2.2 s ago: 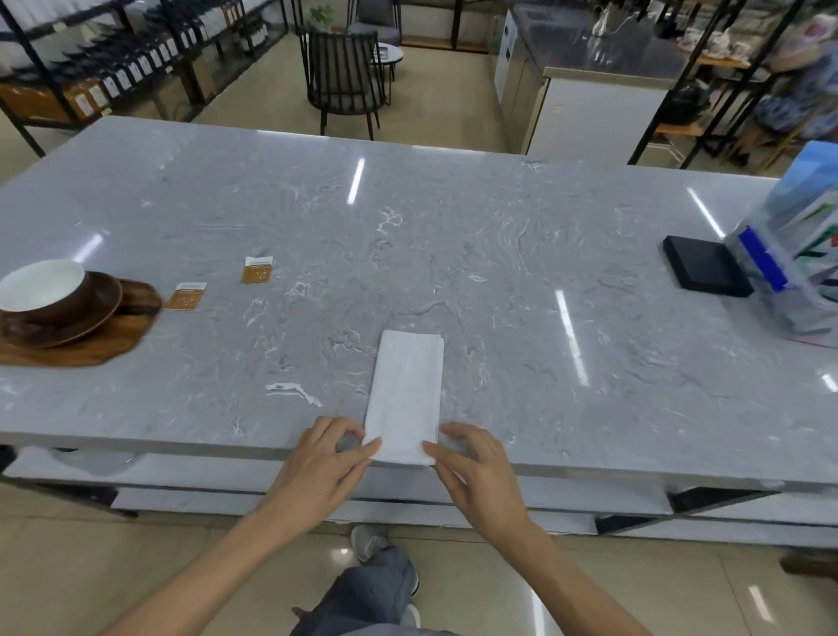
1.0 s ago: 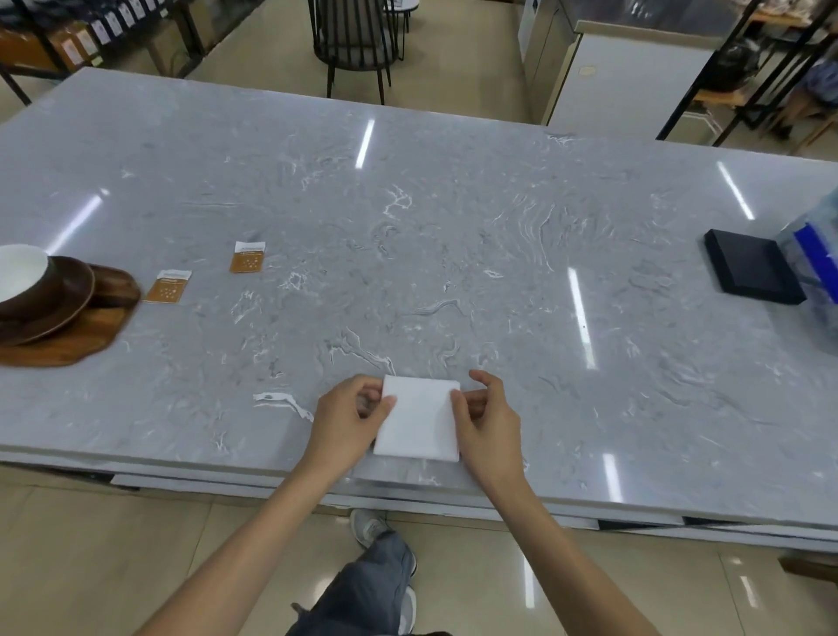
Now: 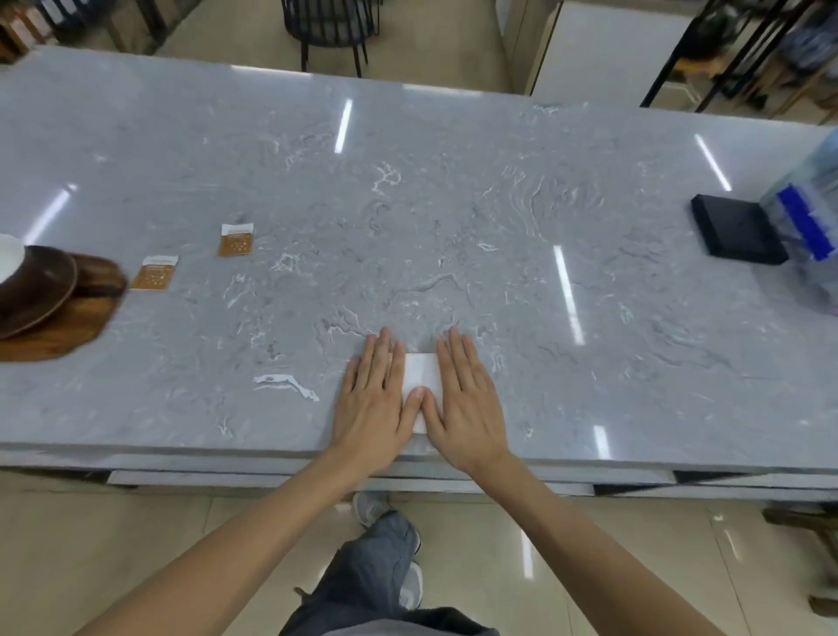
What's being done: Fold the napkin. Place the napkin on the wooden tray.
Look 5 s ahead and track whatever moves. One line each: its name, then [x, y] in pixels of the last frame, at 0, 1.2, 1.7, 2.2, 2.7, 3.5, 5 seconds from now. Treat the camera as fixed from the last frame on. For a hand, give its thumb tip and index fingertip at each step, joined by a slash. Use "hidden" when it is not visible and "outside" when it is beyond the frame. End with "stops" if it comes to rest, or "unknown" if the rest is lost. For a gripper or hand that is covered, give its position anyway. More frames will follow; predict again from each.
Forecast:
white napkin: [419, 388] [424, 394] [417, 398] [413, 413] [420, 414] [386, 415] outside
left hand: [415, 386]/[396, 341] [407, 381]/[413, 370] [387, 391]/[410, 378] [387, 429]/[406, 392] [408, 426]/[406, 400] [381, 401]/[392, 361] outside
right hand: [428, 387]/[445, 343] [439, 381]/[440, 363] [448, 396]/[439, 375] [442, 448]/[430, 419] [439, 449]/[428, 420] [394, 440]/[400, 418] outside

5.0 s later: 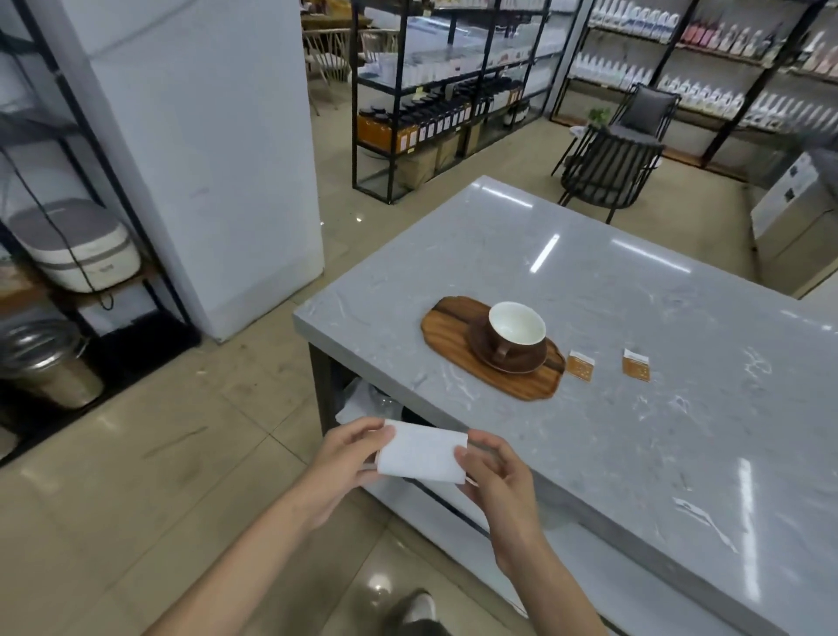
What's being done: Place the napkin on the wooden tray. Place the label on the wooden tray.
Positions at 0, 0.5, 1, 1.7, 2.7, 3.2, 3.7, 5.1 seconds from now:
white napkin: [423, 452] [412, 369] [438, 329] [454, 325] [460, 316] stops
orange and white label: [580, 366] [580, 366] [580, 366] [580, 366] [580, 366] [580, 366] [581, 363] [596, 295]
left hand: [391, 433]/[399, 430] [393, 345]/[396, 337] [430, 307]/[440, 301] [452, 308]/[470, 306] [471, 292]/[492, 288] [526, 294]/[532, 299] [561, 307]/[562, 310] [596, 299]/[599, 299]
right hand: [457, 453]/[465, 440] [438, 387]/[445, 378] [448, 354]/[447, 343] [427, 344]/[445, 338] [468, 328]/[471, 324] [589, 357]/[598, 366] [577, 363]/[589, 363] [639, 362]/[657, 361]

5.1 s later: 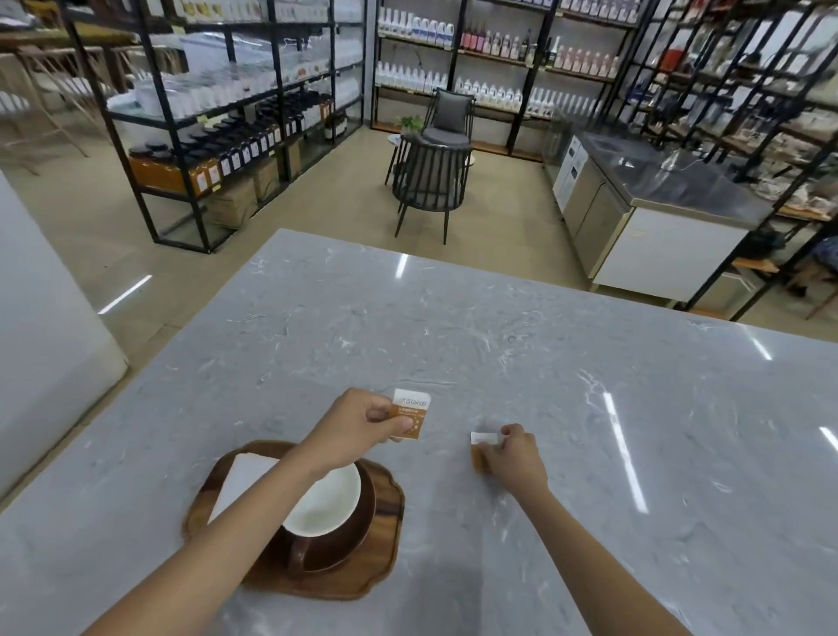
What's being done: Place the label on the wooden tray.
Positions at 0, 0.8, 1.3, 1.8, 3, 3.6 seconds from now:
orange and white label: [409, 414] [447, 465] [485, 500] [439, 539] [381, 536] [378, 538]
orange and white label: [483, 451] [500, 463] [492, 502] [442, 537] [383, 533] [381, 534]
left hand: [408, 424]/[414, 416] [444, 473]/[451, 459] [472, 506]/[479, 492] [425, 552]/[415, 536] [365, 570]/[357, 558] [371, 574]/[363, 558]
right hand: [487, 447]/[506, 433] [508, 453]/[510, 449] [503, 492]/[504, 476] [460, 520]/[453, 515] [395, 509]/[394, 505] [396, 507]/[390, 507]

